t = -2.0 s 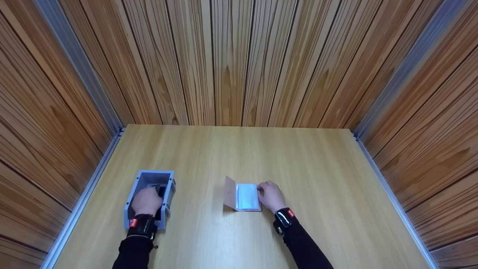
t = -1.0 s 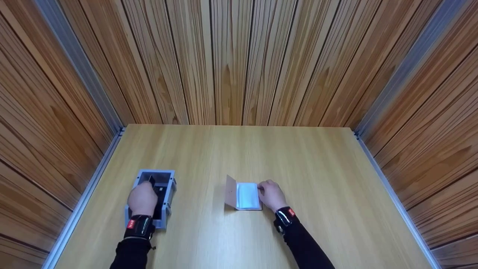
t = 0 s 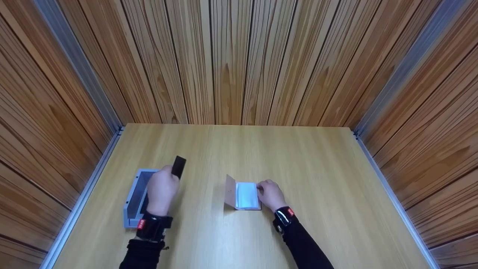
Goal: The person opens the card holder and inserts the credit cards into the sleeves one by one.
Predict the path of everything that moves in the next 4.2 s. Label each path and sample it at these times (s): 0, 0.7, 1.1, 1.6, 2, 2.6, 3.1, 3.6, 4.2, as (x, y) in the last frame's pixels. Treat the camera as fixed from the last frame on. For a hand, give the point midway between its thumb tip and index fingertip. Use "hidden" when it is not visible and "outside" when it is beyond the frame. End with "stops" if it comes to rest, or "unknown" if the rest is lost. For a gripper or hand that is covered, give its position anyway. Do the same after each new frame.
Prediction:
black credit card: (178, 168) (224, 180) (237, 187) (233, 189) (233, 193) (237, 194) (239, 194) (242, 194) (248, 195)
left hand: (176, 176) (221, 184) (236, 192) (233, 193) (232, 192) (237, 194) (239, 195) (241, 196) (246, 199)

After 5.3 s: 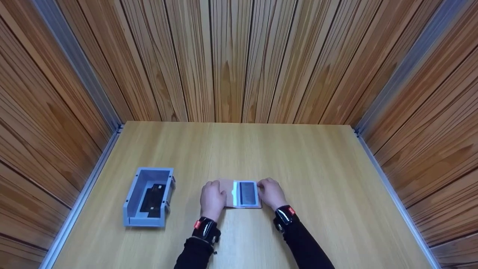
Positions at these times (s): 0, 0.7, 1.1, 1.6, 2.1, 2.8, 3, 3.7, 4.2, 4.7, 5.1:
black credit card: (248, 194) (248, 194) (248, 194) (248, 194) (248, 194) (248, 194) (248, 194) (242, 191) (230, 194) stops
right hand: (261, 188) (261, 188) (261, 188) (262, 188) (260, 184) (258, 183) (257, 182) (250, 175) (241, 186) (240, 193) (239, 193)

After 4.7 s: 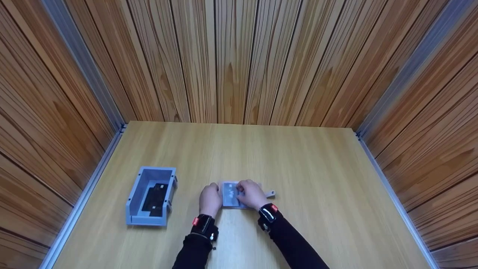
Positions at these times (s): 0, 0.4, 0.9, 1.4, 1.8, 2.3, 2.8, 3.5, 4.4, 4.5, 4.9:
left hand: (222, 192) (222, 193) (221, 194) (214, 185) (200, 173) (170, 170) (160, 185) (162, 196) stops

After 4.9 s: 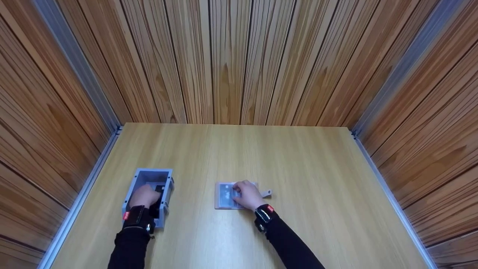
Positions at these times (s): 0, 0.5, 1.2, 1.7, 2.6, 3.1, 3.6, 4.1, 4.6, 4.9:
black credit card: (160, 191) (160, 191) (160, 189) (157, 184) (154, 173) (178, 175) (200, 179) (218, 180) (230, 183) (233, 185)
left hand: (159, 198) (159, 198) (157, 199) (153, 190) (152, 177) (175, 179) (198, 183) (216, 185) (228, 189) (231, 190)
right hand: (237, 194) (237, 195) (237, 194) (237, 194) (237, 194) (237, 194) (238, 193) (244, 187) stops

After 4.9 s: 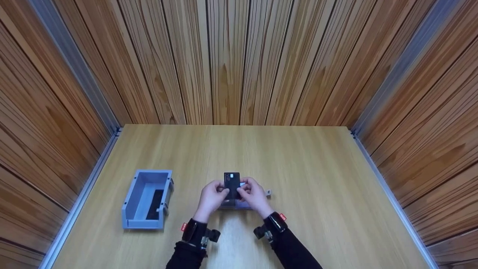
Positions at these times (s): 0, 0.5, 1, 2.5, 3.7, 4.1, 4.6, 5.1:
black credit card: (232, 185) (239, 185) (244, 189) (242, 193) (239, 195) (238, 194) stops
left hand: (230, 191) (225, 191) (219, 195) stops
right hand: (242, 186) (249, 186) (254, 191) (252, 193) (249, 195) (248, 194) (248, 191) (244, 193)

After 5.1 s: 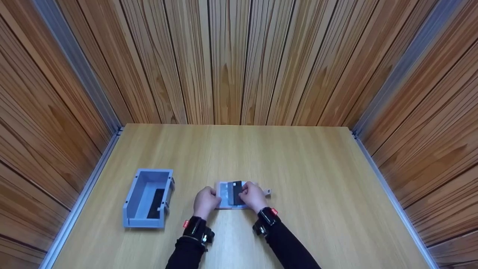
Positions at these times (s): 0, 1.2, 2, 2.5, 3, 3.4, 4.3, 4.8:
left hand: (221, 198) (221, 197) (221, 198) (221, 198) (221, 196) (212, 187) (163, 175) (159, 186)
right hand: (245, 193) (239, 196) (255, 184) (258, 191) stops

